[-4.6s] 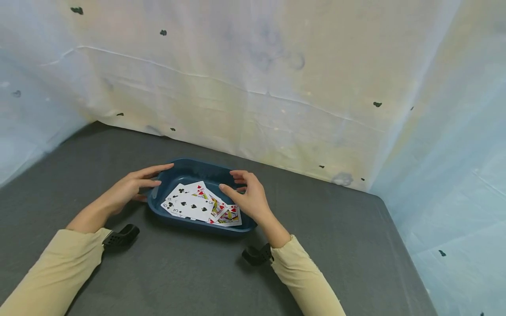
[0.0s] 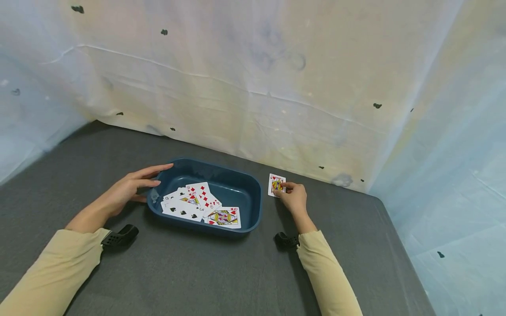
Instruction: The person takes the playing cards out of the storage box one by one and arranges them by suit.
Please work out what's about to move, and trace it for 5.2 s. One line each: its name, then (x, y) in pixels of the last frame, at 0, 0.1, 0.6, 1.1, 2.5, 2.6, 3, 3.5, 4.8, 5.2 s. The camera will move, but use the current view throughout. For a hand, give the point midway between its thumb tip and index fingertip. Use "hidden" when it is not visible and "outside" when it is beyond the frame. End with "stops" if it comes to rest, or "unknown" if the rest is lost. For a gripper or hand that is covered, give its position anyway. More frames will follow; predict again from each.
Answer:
queen of hearts card: (224, 217) (224, 217) (224, 217) (224, 217) (220, 218) (220, 218) (225, 220) (236, 198) (285, 199) (278, 208)
right hand: (276, 188) (275, 187) (263, 173) (240, 176) (217, 218) (217, 218) (222, 210) (235, 194) (286, 195) (279, 205)

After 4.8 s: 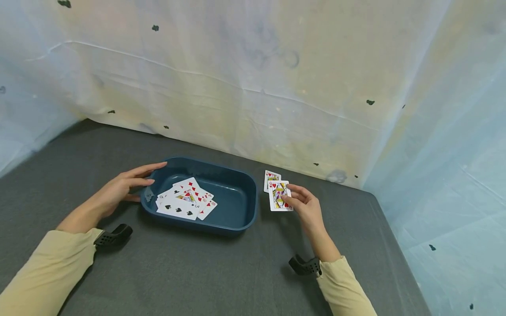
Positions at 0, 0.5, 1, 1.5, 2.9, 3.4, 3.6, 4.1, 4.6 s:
queen of hearts card: (280, 196) (274, 205) (271, 211) stops
right hand: (281, 192) (274, 202) (269, 209) (268, 200) (192, 179) (185, 187) (184, 190) (186, 199) (192, 204)

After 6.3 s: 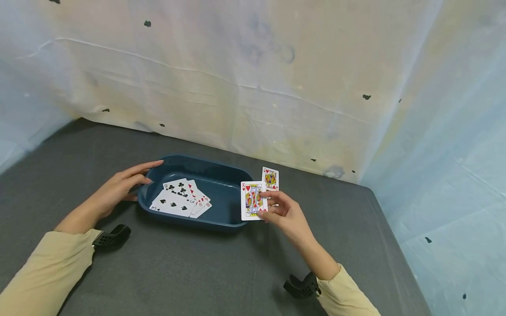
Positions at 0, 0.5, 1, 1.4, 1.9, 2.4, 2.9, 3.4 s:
king of hearts card: (254, 200) (272, 221) (267, 239) (267, 243) (268, 244) (267, 239) stops
right hand: (256, 206) (274, 226) (269, 243) (268, 246) (267, 246) (256, 213) (227, 185) (193, 186)

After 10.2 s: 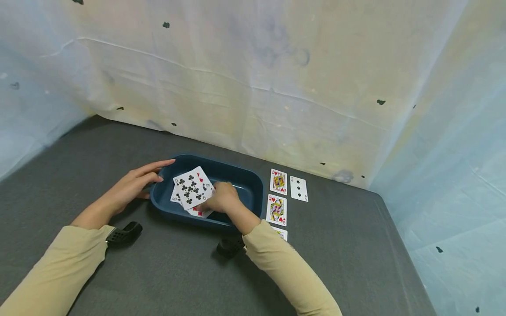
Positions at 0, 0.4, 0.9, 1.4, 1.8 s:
eight of spades card: (198, 189) (195, 180) (198, 176) (198, 183) (217, 176)
right hand: (201, 200) (196, 191) (202, 191) (205, 187) (227, 174)

